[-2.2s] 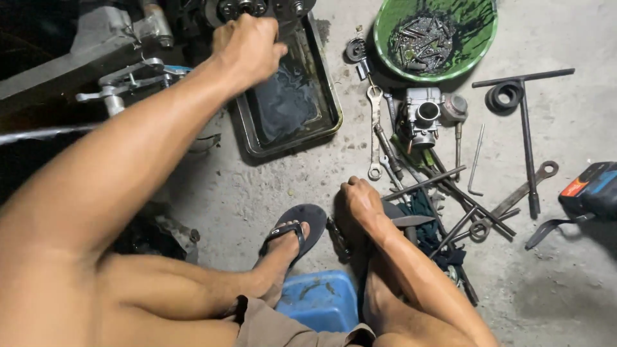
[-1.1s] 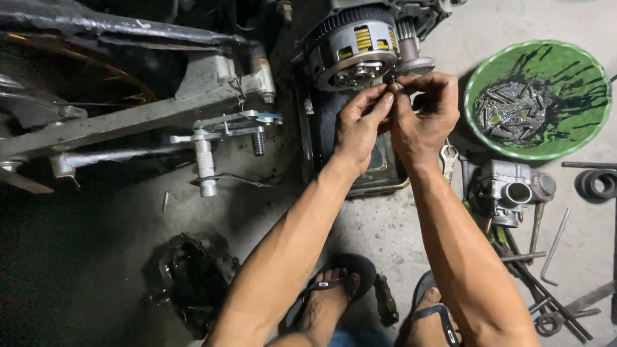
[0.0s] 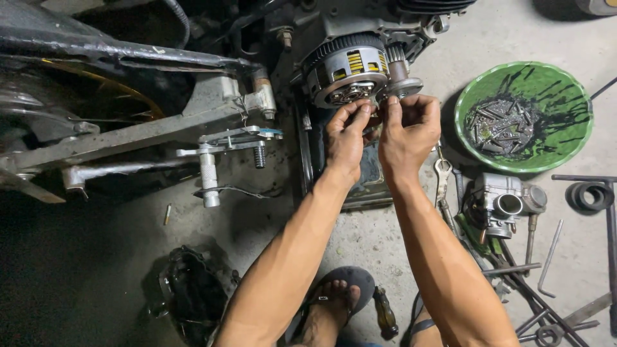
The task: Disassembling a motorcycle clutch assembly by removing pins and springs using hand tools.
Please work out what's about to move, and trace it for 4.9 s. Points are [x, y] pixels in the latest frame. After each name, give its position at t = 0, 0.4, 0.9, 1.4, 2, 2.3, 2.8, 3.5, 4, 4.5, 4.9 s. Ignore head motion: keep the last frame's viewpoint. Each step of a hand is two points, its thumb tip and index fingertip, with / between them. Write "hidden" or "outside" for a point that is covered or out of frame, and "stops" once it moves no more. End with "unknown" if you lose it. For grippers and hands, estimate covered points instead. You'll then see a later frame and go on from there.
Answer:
left hand: [370, 105]/[370, 101] [367, 104]/[367, 99] [383, 93]/[378, 99] [387, 91]/[382, 96] [385, 92]/[380, 98] [383, 93]/[379, 97] [383, 93]/[379, 98] [385, 94]/[381, 101] [383, 95]/[378, 100] stops
right hand: [397, 98]/[405, 101] [385, 100]/[390, 97] [388, 100]/[388, 100] [389, 98]/[391, 99] [388, 98]/[384, 102] [395, 98]/[385, 104] [385, 99]/[376, 105] [388, 96]/[385, 103] [387, 94]/[383, 101] [391, 96]/[385, 104] [394, 98]/[387, 104]

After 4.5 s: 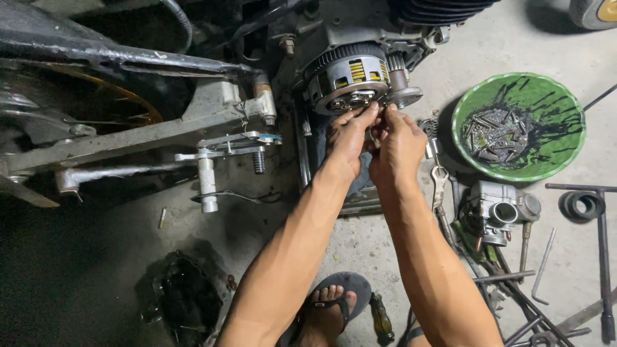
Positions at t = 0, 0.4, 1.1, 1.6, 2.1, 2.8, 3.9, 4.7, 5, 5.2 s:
short screwdriver with black and yellow handle: [381, 319] [381, 319] [381, 319] [381, 319] [381, 319] [381, 319] [380, 303] [404, 283] stops
left hand: [381, 104]/[380, 109] [378, 105]/[374, 110] [380, 104]/[378, 110] [378, 104]/[378, 109] [384, 105]/[381, 109] [375, 103]/[374, 108] [380, 101]/[385, 108] [382, 97]/[360, 109] [376, 99]/[350, 110] [376, 95]/[352, 103]
right hand: [390, 105]/[384, 112] [393, 106]/[386, 112] [391, 104]/[383, 111] [393, 105]/[382, 113] [391, 106]/[390, 124] [463, 319]/[465, 322] [382, 309]/[387, 301] outside outside outside

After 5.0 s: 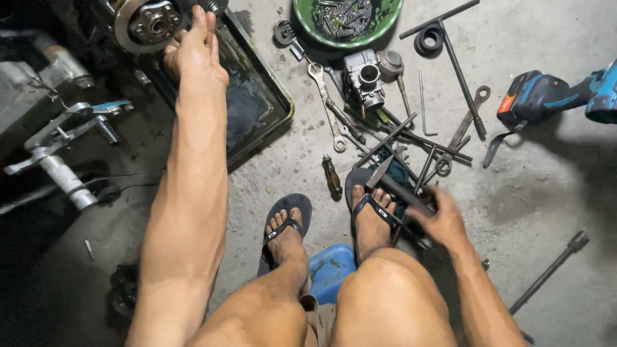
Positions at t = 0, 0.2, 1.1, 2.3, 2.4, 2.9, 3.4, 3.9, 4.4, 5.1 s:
cross-peen hammer with dark handle: [400, 191] [399, 188] [382, 198] stops
long thin metal rod: hidden hidden [349, 150] [251, 79] [255, 82] [246, 77] [257, 77] [246, 65] [248, 65] [245, 89]
left hand: [200, 14]/[184, 38] [198, 9]/[181, 30] [209, 19]/[190, 30] [217, 18]/[215, 21] [216, 14]/[214, 16] [214, 14]/[213, 16] [216, 14]/[209, 16] [214, 15]/[208, 18] [213, 18]/[207, 21] [215, 24]/[226, 23]
right hand: [408, 211]/[426, 186] [416, 208]/[423, 186] [344, 153]/[340, 142] [239, 64]/[236, 65] [238, 62]/[234, 65] [231, 55]/[227, 63] [236, 51]/[235, 56] [232, 47]/[232, 51] [232, 47]/[235, 54] [208, 42]/[213, 55]

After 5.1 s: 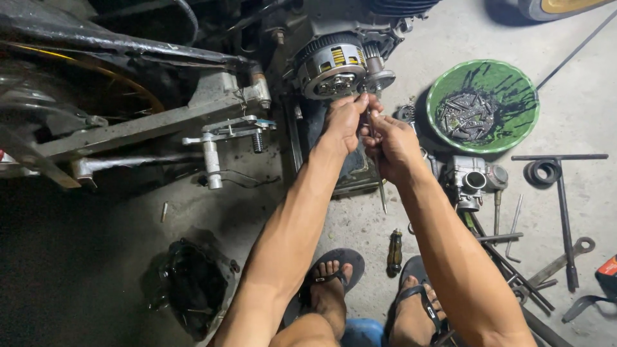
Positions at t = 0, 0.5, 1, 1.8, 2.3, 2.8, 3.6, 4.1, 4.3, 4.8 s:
long thin metal rod: [376, 154] [375, 148] [373, 148] [385, 143] [381, 145] [385, 143] [379, 146] [377, 144] [379, 145] [373, 149]
left hand: [366, 94]/[374, 96] [368, 94]/[373, 97] [372, 105]/[376, 106] [370, 100]/[375, 98] [376, 106]/[385, 107] [378, 103]/[383, 105] [377, 99]/[379, 103] [379, 94]/[375, 99] [381, 94]/[372, 98] [371, 106]/[375, 101]
right hand: [368, 111]/[363, 120] [373, 135]/[367, 142] [370, 132]/[366, 136] [383, 135]/[380, 143] [381, 146]/[380, 146] [384, 138]/[378, 145] [375, 129]/[368, 141] [368, 132]/[370, 140] [372, 136]/[369, 145] [371, 130]/[364, 135]

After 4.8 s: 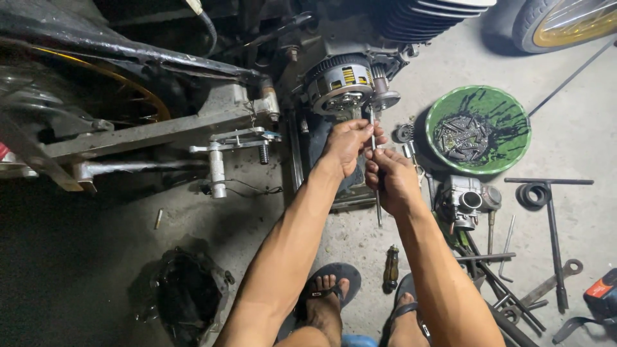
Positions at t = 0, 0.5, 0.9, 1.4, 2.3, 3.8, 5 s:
cross-peen hammer with dark handle: [507, 325] [507, 325] [507, 325] [507, 325] [507, 325] [533, 205] [454, 34]
long thin metal rod: [375, 166] [377, 165] [376, 165] [378, 167] [376, 250] [371, 265] [371, 265]
left hand: [375, 124]/[378, 119] [381, 117]/[370, 112] [376, 106]/[376, 110] [371, 109]/[376, 108] [355, 207]/[349, 211] [347, 234]/[341, 234] [386, 93]/[387, 94]
right hand: [376, 148]/[369, 152] [373, 153]/[373, 159] [377, 149]/[370, 154] [378, 146]/[375, 149] [391, 274]/[391, 268] [485, 265]/[488, 259] [446, 92]/[445, 79]

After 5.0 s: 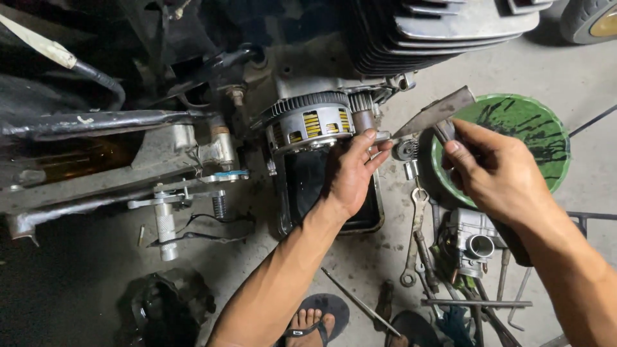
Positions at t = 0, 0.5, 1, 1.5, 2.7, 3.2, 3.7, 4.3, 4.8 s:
cross-peen hammer with dark handle: [451, 137] [460, 132] [433, 146] [435, 146] hidden [398, 160] hidden [441, 148] [467, 119]
right hand: [453, 143]/[455, 116] [454, 137]/[464, 107] [448, 158]/[461, 123] [451, 153]/[453, 130] [444, 153]/[441, 116] [442, 156]/[442, 109] [440, 154]/[440, 114] [456, 144]/[459, 114] [455, 120]/[442, 112]

